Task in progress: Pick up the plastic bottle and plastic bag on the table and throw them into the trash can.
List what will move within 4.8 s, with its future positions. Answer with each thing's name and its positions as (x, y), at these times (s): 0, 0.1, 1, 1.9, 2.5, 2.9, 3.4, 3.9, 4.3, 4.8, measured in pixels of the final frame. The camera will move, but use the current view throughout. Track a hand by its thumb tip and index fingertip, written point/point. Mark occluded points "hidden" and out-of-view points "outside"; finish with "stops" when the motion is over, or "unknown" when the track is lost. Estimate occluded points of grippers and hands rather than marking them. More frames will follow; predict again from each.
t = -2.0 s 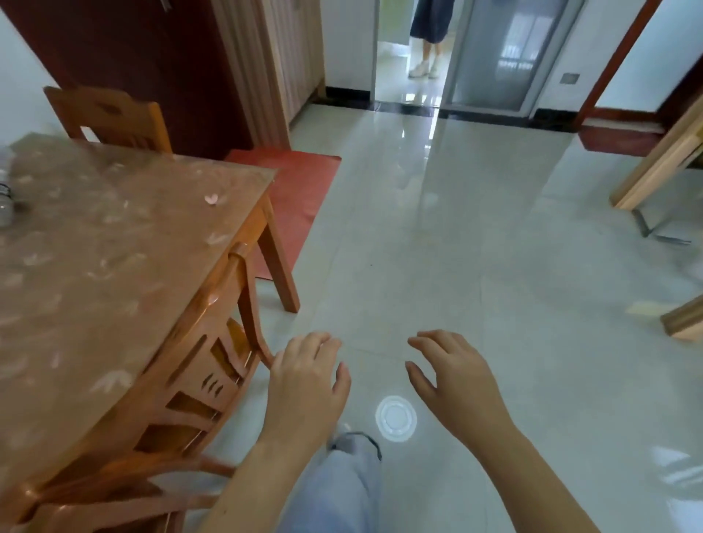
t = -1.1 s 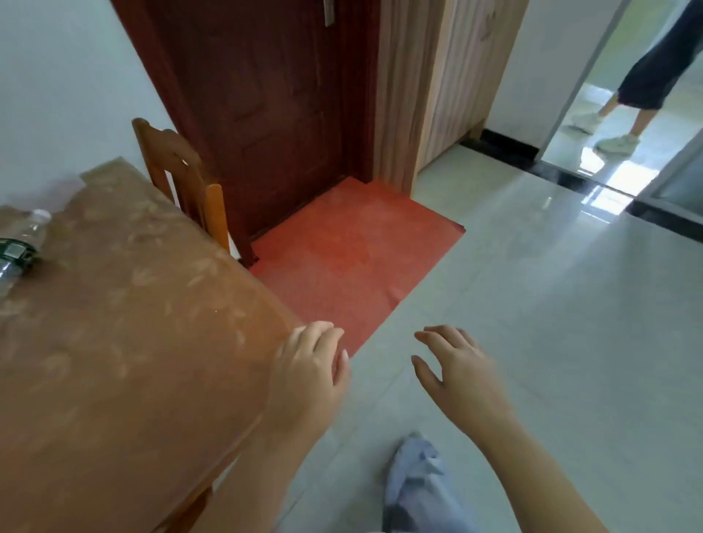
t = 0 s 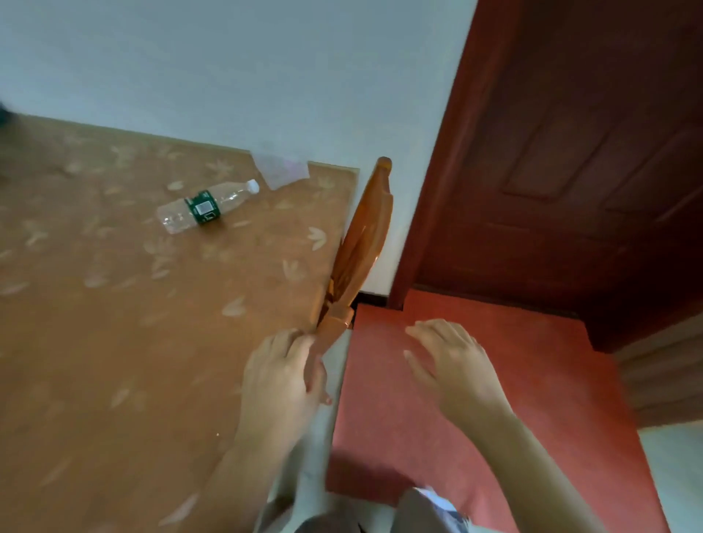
clear plastic bottle with green label: (209, 206) (209, 206) (209, 206) (214, 207) (223, 219) (234, 225) (254, 271) (357, 515) outside hidden
translucent triangular plastic bag: (278, 167) (278, 167) (278, 167) (277, 166) (276, 171) (271, 166) (263, 187) (269, 368) outside outside
left hand: (308, 371)/(309, 350) (306, 343)/(303, 332) (275, 218)/(266, 208) (223, 218)/(196, 199) (236, 222)/(207, 213) (255, 231)/(215, 227) (283, 268)/(236, 282) (382, 475)/outside outside unknown
right hand: (407, 349)/(406, 326) (402, 316)/(399, 296) (326, 170)/(319, 163) (291, 170)/(284, 156) (287, 170)/(285, 168) (282, 161)/(278, 162) (282, 178)/(265, 174) (299, 334)/(261, 340) outside outside

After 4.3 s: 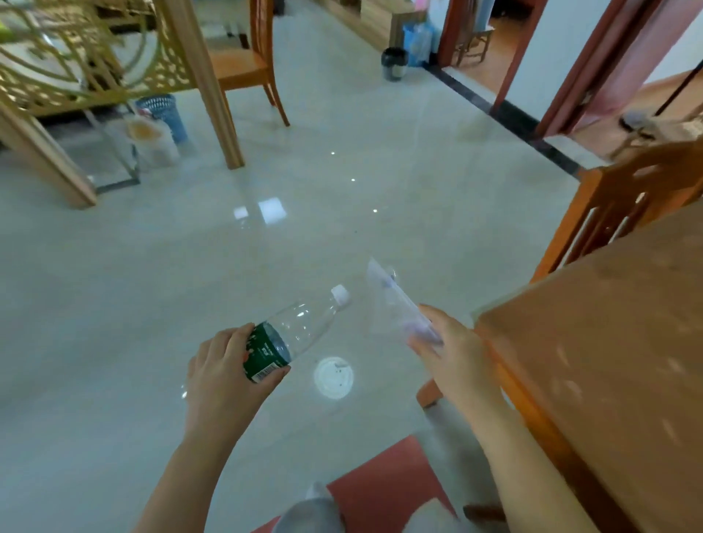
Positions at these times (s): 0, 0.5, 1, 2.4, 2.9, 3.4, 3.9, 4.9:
clear plastic bottle with green label: (275, 342) (340, 177) (398, 84) (629, 14) outside outside outside outside
translucent triangular plastic bag: (397, 309) (408, 190) (457, 112) (663, 42) outside outside outside outside
left hand: (282, 375)/(252, 331) (341, 215)/(324, 183) (392, 119)/(385, 95) (614, 37)/(620, 25) (698, 41)/outside outside outside outside
right hand: (408, 334)/(409, 311) (412, 206)/(416, 193) (458, 124)/(466, 114) (661, 43)/(669, 49) outside outside outside outside

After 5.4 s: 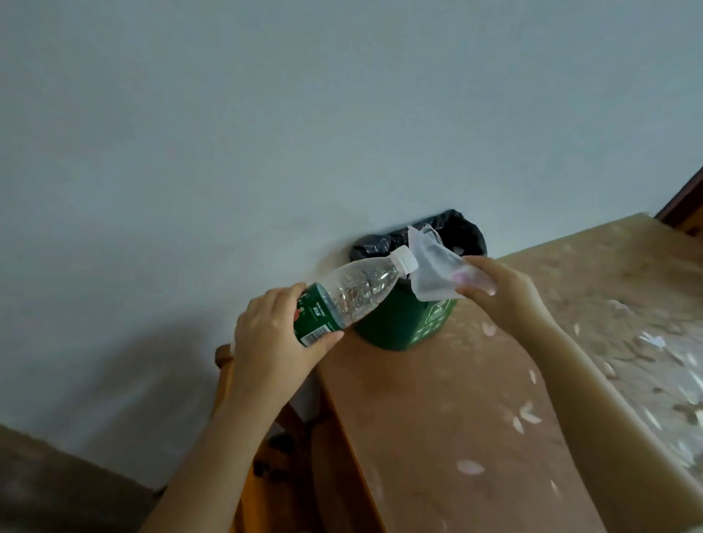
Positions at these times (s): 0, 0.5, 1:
clear plastic bottle with green label: (328, 306) (346, 268) (426, 236)
translucent triangular plastic bag: (444, 269) (443, 251) (448, 265)
left hand: (338, 337)/(301, 289) (354, 292)/(323, 250) (437, 247)/(409, 215)
right hand: (456, 286)/(460, 261) (473, 247)/(458, 238) (508, 285)/(505, 277)

